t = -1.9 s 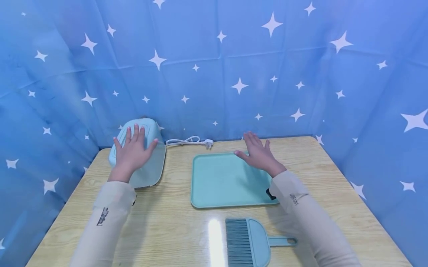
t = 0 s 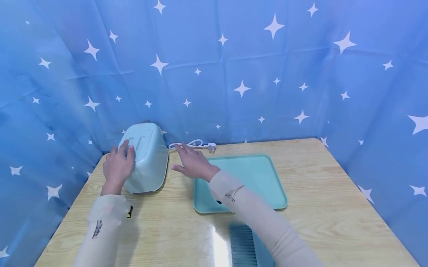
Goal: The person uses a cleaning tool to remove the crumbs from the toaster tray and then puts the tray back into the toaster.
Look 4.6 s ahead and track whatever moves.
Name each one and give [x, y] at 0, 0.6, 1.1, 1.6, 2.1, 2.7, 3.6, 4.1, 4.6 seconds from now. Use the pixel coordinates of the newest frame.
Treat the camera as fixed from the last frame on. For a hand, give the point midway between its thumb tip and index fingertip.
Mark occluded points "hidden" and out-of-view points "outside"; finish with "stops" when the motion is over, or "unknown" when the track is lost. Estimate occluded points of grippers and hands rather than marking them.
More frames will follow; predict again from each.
light blue toaster: [145, 159] [145, 159] [146, 160] [147, 161] [150, 163] [151, 165] stops
left hand: [132, 142] [133, 145] [137, 146] [138, 147] [139, 150] [141, 153] [137, 159] [132, 169] [135, 187]
right hand: [178, 155] [171, 152] [162, 160] [164, 161] [168, 161] [170, 164] [166, 171] stops

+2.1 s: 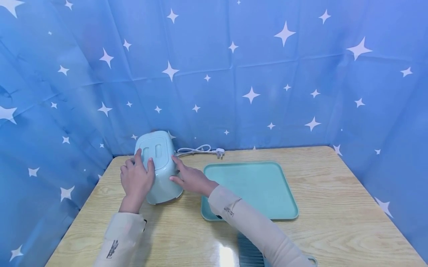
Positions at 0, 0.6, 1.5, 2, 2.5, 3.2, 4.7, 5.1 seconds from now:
left hand: [149, 154] [151, 157] [147, 163] [141, 173] [144, 191] [170, 214] [175, 208] [172, 209]
right hand: [176, 166] [178, 169] [174, 176] stops

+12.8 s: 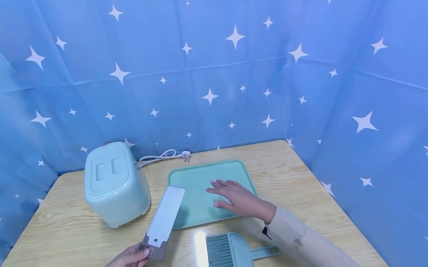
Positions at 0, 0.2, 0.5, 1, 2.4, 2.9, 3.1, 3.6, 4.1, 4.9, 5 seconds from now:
metal crumb tray with brown handle: hidden hidden [170, 218] [174, 216] [174, 217] [175, 217] [174, 216] [173, 215] [174, 216] [178, 208] [180, 207]
teal hand brush: [237, 251] [237, 251] [237, 251] [237, 251] [237, 252] [238, 250] [239, 249] [236, 243] [242, 239] [235, 221] [233, 217]
right hand: [216, 198] [224, 205] [232, 214] [241, 234] [271, 254] [273, 250] [274, 246] [264, 227] [256, 217] [256, 190] [256, 185]

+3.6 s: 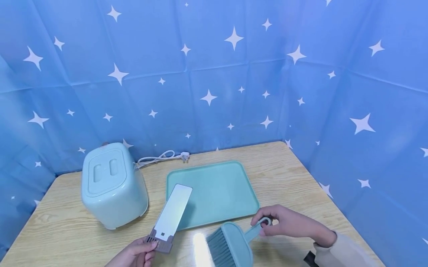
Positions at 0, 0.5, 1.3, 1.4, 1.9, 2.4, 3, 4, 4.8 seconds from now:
metal crumb tray with brown handle: [171, 217] [172, 217] [177, 209] [179, 208] [184, 200] [187, 196] [187, 196] [183, 198] [184, 202]
teal hand brush: [234, 245] [241, 241] [234, 222] [231, 218] [216, 205] [213, 205] [210, 201] [212, 191] [222, 180]
left hand: [164, 244] [164, 244] [169, 236] [172, 234] [178, 226] [183, 220] [187, 219] [178, 209] [176, 213]
right hand: [263, 229] [255, 218] [255, 192] [255, 186] [241, 174] [232, 174] [214, 186] [219, 172] [231, 165]

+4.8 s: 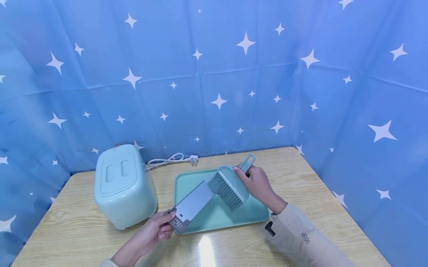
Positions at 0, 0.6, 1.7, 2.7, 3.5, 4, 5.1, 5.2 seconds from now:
teal hand brush: [231, 185] [236, 187] [243, 188] [217, 198] [223, 191] [229, 186] [237, 183] [238, 185]
left hand: [184, 216] [185, 218] [187, 216] [196, 215] [193, 218] [191, 220] [189, 219] [189, 217]
right hand: [240, 169] [245, 172] [253, 171] [226, 179] [233, 174] [239, 170] [247, 167] [246, 169]

